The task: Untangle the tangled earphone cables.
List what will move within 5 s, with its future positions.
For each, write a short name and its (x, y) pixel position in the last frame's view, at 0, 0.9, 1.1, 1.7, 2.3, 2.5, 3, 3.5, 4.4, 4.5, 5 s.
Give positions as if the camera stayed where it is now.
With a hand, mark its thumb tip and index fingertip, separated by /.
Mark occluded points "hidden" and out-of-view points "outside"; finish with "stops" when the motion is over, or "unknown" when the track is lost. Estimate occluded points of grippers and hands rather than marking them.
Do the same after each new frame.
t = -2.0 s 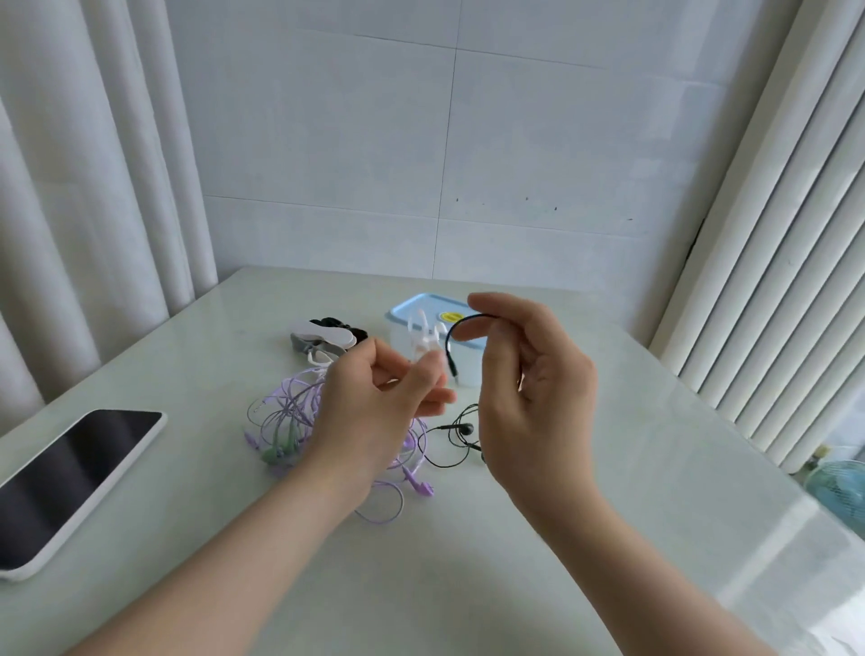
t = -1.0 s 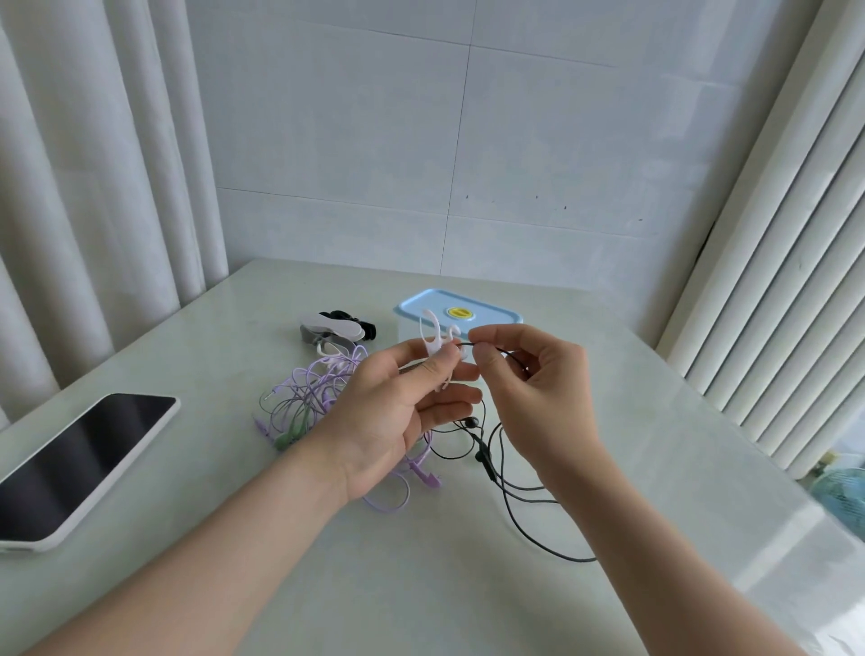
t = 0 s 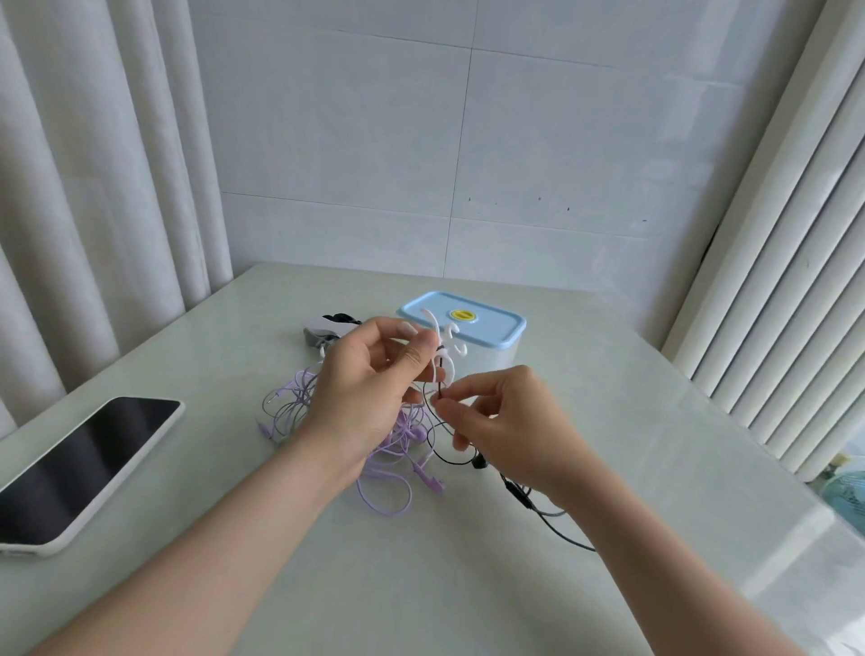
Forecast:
black earphones: (487, 467) (493, 435) (494, 415) (481, 418) (440, 393) (426, 393) (477, 338) (508, 441) (505, 440) (504, 442) (486, 478)
white plastic cable winder: (443, 346) (466, 391) (478, 412) (466, 355) (418, 341) (417, 340) (441, 356) (481, 370) (478, 395) (484, 401) (431, 329)
left hand: (429, 336)/(424, 343) (472, 390)/(465, 364) (477, 406)/(478, 376) (452, 366)/(464, 345) (417, 341)/(410, 332) (411, 330)/(407, 339) (444, 356)/(435, 340) (467, 378)/(465, 358) (467, 392)/(475, 371) (472, 404)/(482, 381) (421, 330)/(417, 324)
right hand: (442, 399)/(438, 408) (484, 360)/(485, 391) (505, 342)/(519, 379) (482, 347)/(504, 386) (457, 384)/(450, 413) (448, 416)/(451, 442) (514, 316)/(509, 338) (500, 347)/(517, 374) (518, 321)/(515, 358) (510, 327)/(508, 367) (446, 384)/(436, 406)

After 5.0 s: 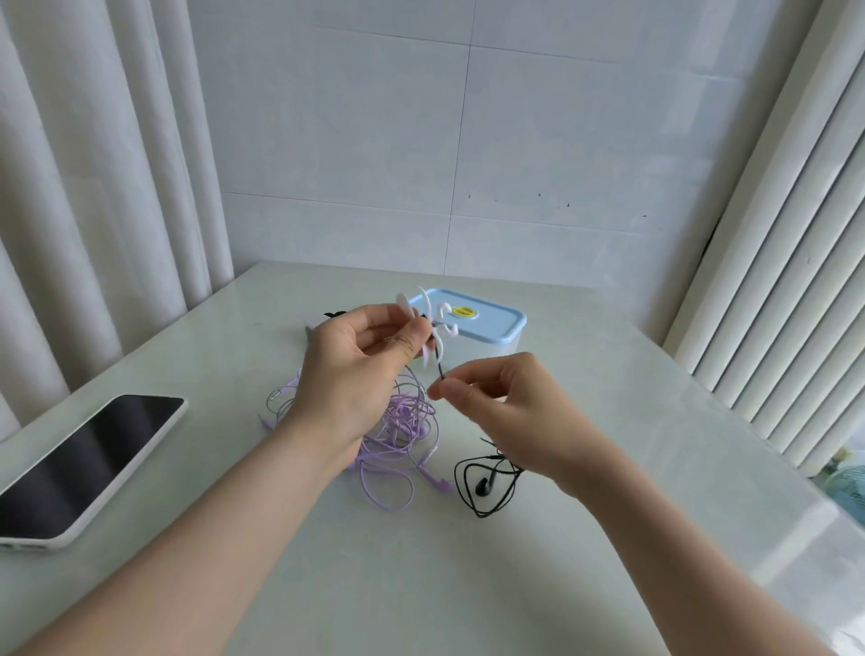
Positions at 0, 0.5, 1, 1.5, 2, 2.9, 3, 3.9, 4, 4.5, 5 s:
black earphones: (487, 471) (514, 431) (506, 445) (441, 369) (484, 452) (464, 329) (471, 321) (462, 365) (458, 364) (472, 368) (442, 339)
white plastic cable winder: (431, 325) (463, 383) (478, 413) (440, 333) (446, 350) (366, 311) (375, 310) (447, 357) (452, 360) (480, 372) (445, 327)
left hand: (422, 326)/(417, 320) (450, 388)/(455, 369) (469, 414)/(474, 394) (431, 335)/(426, 326) (438, 359)/(437, 348) (370, 325)/(358, 318) (372, 324)/(370, 313) (433, 367)/(448, 344) (433, 371)/(454, 349) (459, 386)/(465, 361) (433, 335)/(429, 323)
right hand: (447, 379)/(437, 400) (511, 324)/(531, 378) (509, 315)/(510, 354) (445, 381)/(460, 417) (468, 358)/(458, 378) (526, 337)/(518, 331) (554, 332)/(544, 326) (469, 361)/(474, 349) (477, 357)/(475, 344) (505, 353)/(479, 361) (466, 379)/(455, 407)

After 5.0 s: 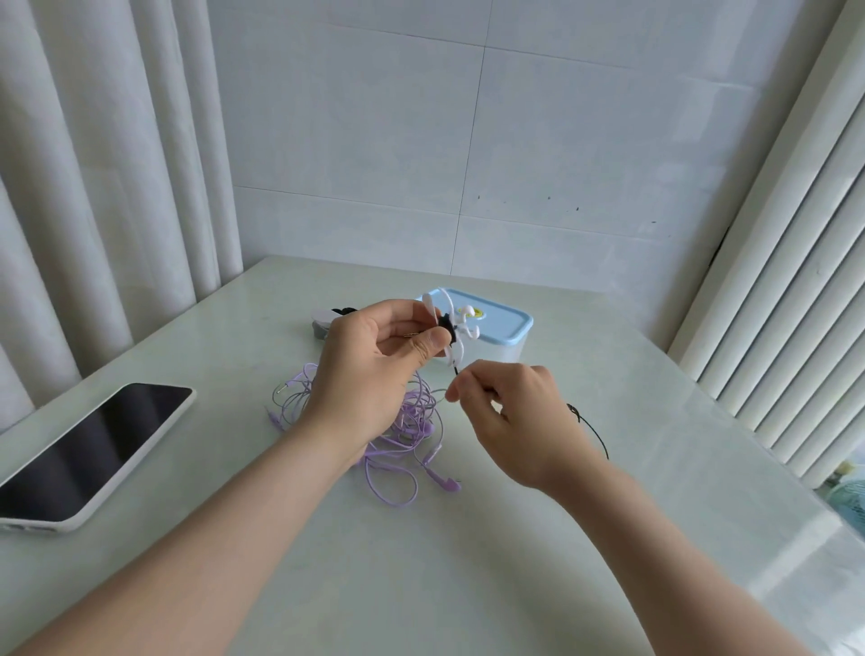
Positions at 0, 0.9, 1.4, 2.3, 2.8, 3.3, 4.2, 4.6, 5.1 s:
black earphones: (450, 338) (438, 350) (443, 351) (473, 379) (468, 346) (464, 360) (470, 407) (420, 354) (471, 363)
white plastic cable winder: (454, 326) (429, 332) (447, 341) (474, 390) (478, 349) (387, 308) (439, 318) (422, 307) (469, 363)
left hand: (442, 334)/(438, 321) (410, 327)/(419, 331) (439, 350)/(422, 335) (467, 398)/(469, 359) (459, 363)/(464, 341) (377, 302)/(393, 303) (424, 318)/(431, 308) (418, 315)/(414, 307) (468, 375)/(462, 360)
right hand: (472, 379)/(461, 407) (475, 377)/(460, 391) (462, 368)/(464, 395) (485, 347)/(504, 348) (493, 338)/(500, 366) (507, 388)/(489, 354) (498, 376)/(478, 320) (437, 390)/(419, 406) (492, 334)/(487, 348)

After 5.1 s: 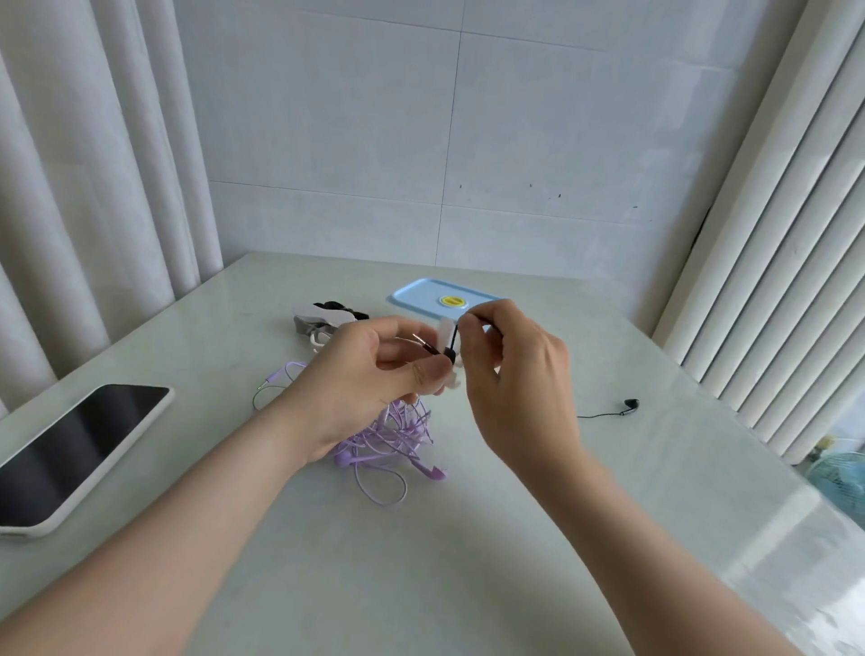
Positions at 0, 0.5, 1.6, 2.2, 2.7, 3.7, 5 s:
black earphones: (450, 350) (453, 348) (472, 388) (406, 336) (393, 350) (470, 375) (405, 304)
white plastic cable winder: (449, 350) (461, 350) (475, 398) (398, 314) (382, 313) (472, 387) (409, 300)
left hand: (447, 362)/(442, 348) (447, 356)/(448, 336) (457, 399)/(467, 381) (385, 314)/(391, 324) (365, 312)/(385, 327) (443, 382)/(466, 369) (394, 305)/(416, 288)
right hand: (470, 320)/(466, 335) (479, 360)/(471, 386) (482, 320)/(493, 327) (433, 375)/(455, 408) (435, 413)/(475, 426) (519, 296)/(514, 321) (416, 354)/(427, 373)

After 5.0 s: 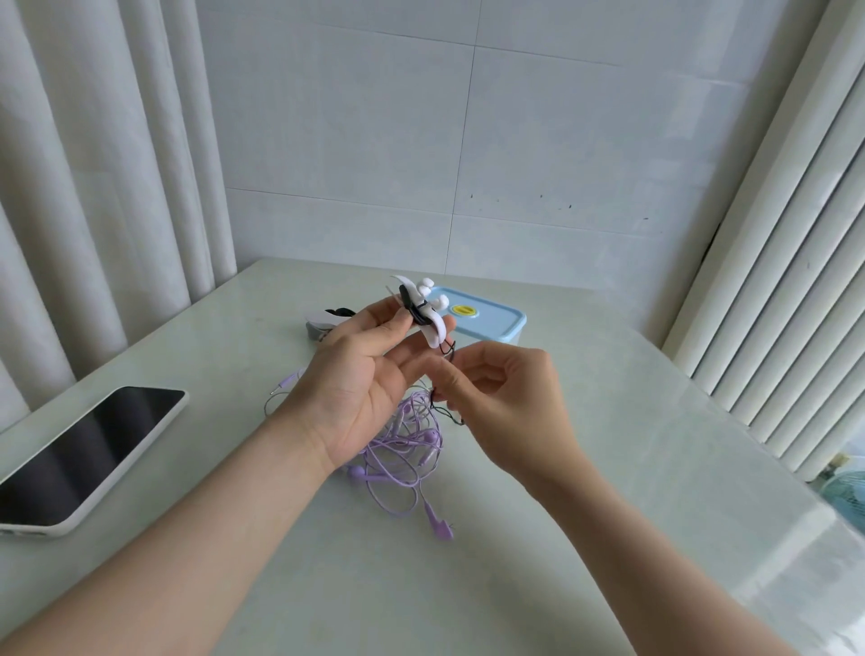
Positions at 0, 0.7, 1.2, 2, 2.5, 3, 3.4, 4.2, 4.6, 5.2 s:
black earphones: (419, 314) (437, 326) (433, 348) (412, 339) (375, 316) (430, 327) (419, 311) (474, 384) (480, 395) (443, 337)
white plastic cable winder: (423, 310) (396, 303) (385, 321) (405, 324) (377, 308) (437, 323) (423, 311) (476, 392) (482, 402) (449, 339)
left hand: (408, 314)/(429, 297) (384, 310)/(406, 296) (381, 318)/(401, 304) (387, 329)/(398, 316) (362, 316)/(370, 301) (422, 325)/(450, 313) (408, 315)/(418, 314) (449, 391)/(470, 377) (460, 397)/(477, 383) (432, 344)/(431, 330)
right hand: (429, 363)/(440, 382) (512, 326)/(502, 345) (480, 333)/(478, 346) (502, 334)/(528, 330) (538, 378)/(524, 369) (432, 393)/(411, 365) (447, 374)/(437, 395) (518, 313)/(518, 352) (514, 330)/(513, 357) (460, 384)/(463, 412)

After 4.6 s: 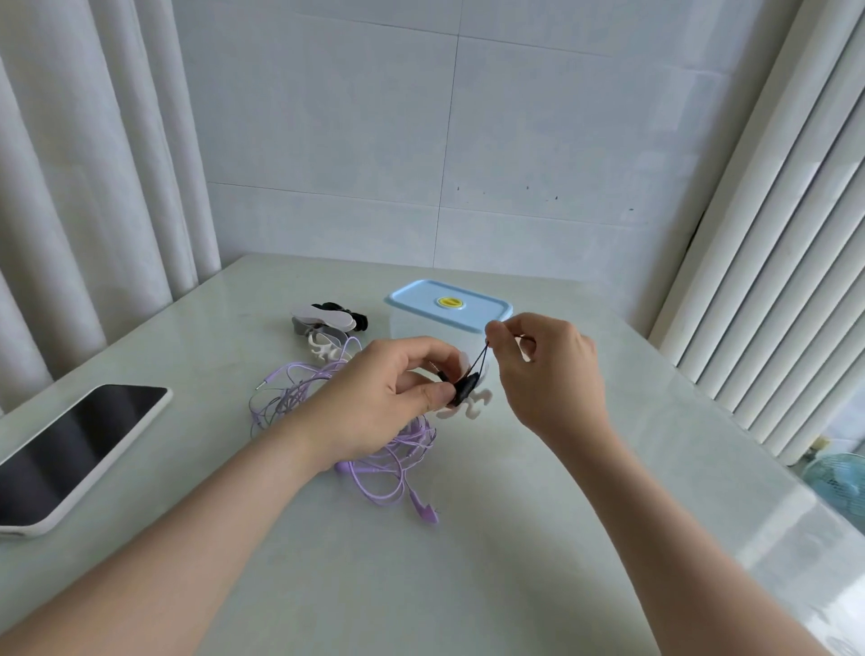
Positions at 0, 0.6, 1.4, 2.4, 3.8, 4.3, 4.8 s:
black earphones: (465, 385) (427, 328) (461, 388) (413, 329) (455, 370) (516, 342) (514, 337)
white plastic cable winder: (468, 392) (434, 330) (466, 390) (420, 328) (448, 377) hidden hidden
left hand: (445, 387)/(462, 373) (417, 335)/(416, 321) (439, 388)/(464, 377) (402, 326)/(407, 324) (439, 346)/(455, 335) (388, 332)/(392, 297) (394, 318)/(381, 285)
right hand: (498, 320)/(498, 347) (445, 374)/(449, 402) (492, 344)/(498, 371) (436, 386)/(415, 397) (463, 330)/(447, 329) (505, 323)/(505, 351) (470, 326)/(473, 337)

